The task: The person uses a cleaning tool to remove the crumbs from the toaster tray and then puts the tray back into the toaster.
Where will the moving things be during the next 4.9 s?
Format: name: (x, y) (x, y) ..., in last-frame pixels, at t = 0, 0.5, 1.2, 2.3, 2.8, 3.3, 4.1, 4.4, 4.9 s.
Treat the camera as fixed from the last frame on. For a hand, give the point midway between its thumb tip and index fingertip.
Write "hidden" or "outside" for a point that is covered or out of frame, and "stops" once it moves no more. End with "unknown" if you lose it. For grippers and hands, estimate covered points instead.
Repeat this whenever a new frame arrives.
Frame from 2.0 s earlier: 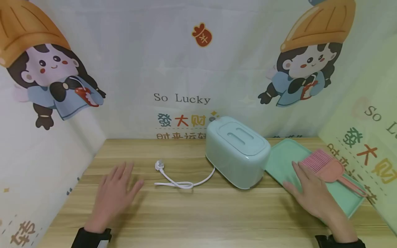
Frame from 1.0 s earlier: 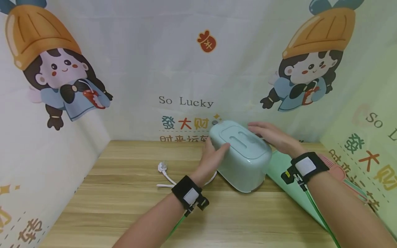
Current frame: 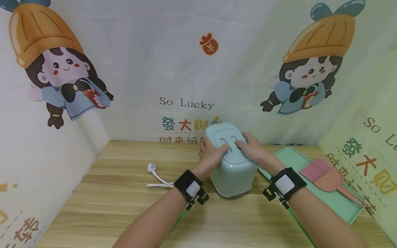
mint green toaster: (230, 159) (220, 161) (207, 161) stops
left hand: (209, 138) (204, 136) (196, 134) (192, 135) stops
right hand: (231, 135) (223, 139) (215, 139) (216, 138) (223, 179) (208, 185) (205, 186) stops

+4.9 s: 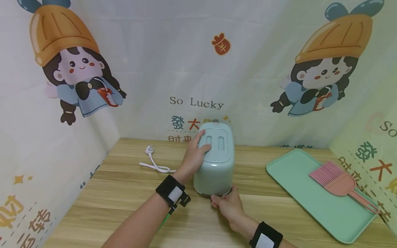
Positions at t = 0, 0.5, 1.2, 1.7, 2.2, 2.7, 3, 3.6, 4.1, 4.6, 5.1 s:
metal crumb tray with gray handle: (209, 196) (211, 198) (212, 203) (212, 204) (212, 206) (211, 209) (212, 210) (212, 213) (212, 216) stops
right hand: (212, 186) (215, 186) (210, 197) (210, 200) (209, 203) (209, 208) (210, 211) (210, 216) (211, 218) (211, 222) (211, 222)

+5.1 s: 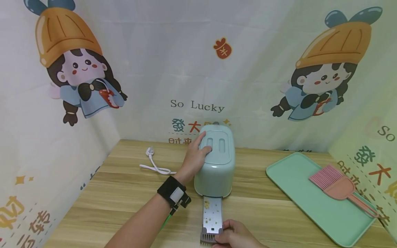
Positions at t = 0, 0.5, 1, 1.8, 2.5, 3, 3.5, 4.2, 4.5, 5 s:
metal crumb tray with gray handle: (212, 220) (212, 221) (213, 222) hidden hidden (241, 211) (247, 190) (255, 180) stops

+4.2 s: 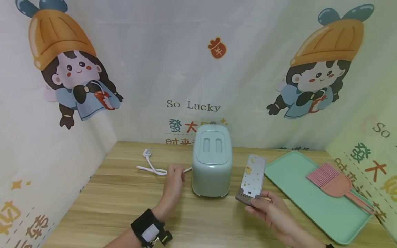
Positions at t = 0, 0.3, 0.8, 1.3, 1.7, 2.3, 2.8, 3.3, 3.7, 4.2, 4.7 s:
metal crumb tray with gray handle: (252, 179) (252, 179) (251, 181) (248, 182) (248, 183) (245, 183) stops
green plastic tray: (318, 193) (318, 193) (318, 193) (318, 193) (318, 193) (318, 193) (318, 193) (317, 192) (308, 190) (286, 189) (274, 187)
pink cleaning brush: (335, 184) (335, 184) (335, 184) (335, 184) (335, 184) (335, 184) (335, 184) (335, 184) (325, 186) (306, 188) (294, 190)
left hand: (181, 167) (209, 196) (233, 189) (234, 191) (235, 192) (231, 191) (229, 189) stops
right hand: (245, 191) (245, 191) (244, 194) (240, 193) (240, 195) (248, 190) (295, 204) (295, 214) (278, 210) (250, 200) (235, 192)

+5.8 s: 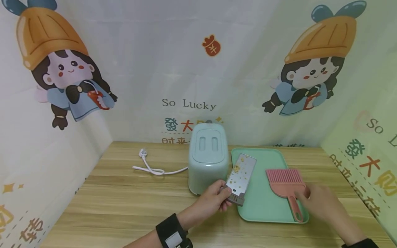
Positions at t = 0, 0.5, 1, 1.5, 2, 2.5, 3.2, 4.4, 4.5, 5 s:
metal crumb tray with gray handle: (239, 179) (240, 179) (240, 180) (241, 181) (246, 187) (245, 189) (242, 198) (241, 199) (239, 203) (238, 203)
pink cleaning brush: (288, 187) (288, 188) (288, 187) (295, 177) (297, 163) (277, 161) (260, 179) (260, 181) (256, 181) (257, 184)
right hand: (287, 191) (282, 200) (286, 196) (299, 180) (302, 157) (286, 144) (266, 157) (265, 159) (262, 159) (261, 162)

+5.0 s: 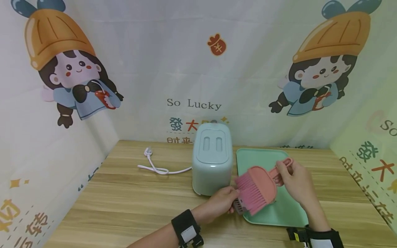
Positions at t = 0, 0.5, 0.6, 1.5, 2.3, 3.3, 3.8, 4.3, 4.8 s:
metal crumb tray with gray handle: (243, 205) (252, 199) (252, 200) (254, 200) (252, 200) (249, 200) (256, 197) stops
pink cleaning brush: (262, 187) (275, 183) (272, 182) (280, 182) (274, 188) (268, 183) (289, 181) (289, 172) (295, 180)
right hand: (267, 163) (281, 162) (278, 161) (285, 161) (278, 164) (274, 161) (296, 162) (301, 159) (306, 164)

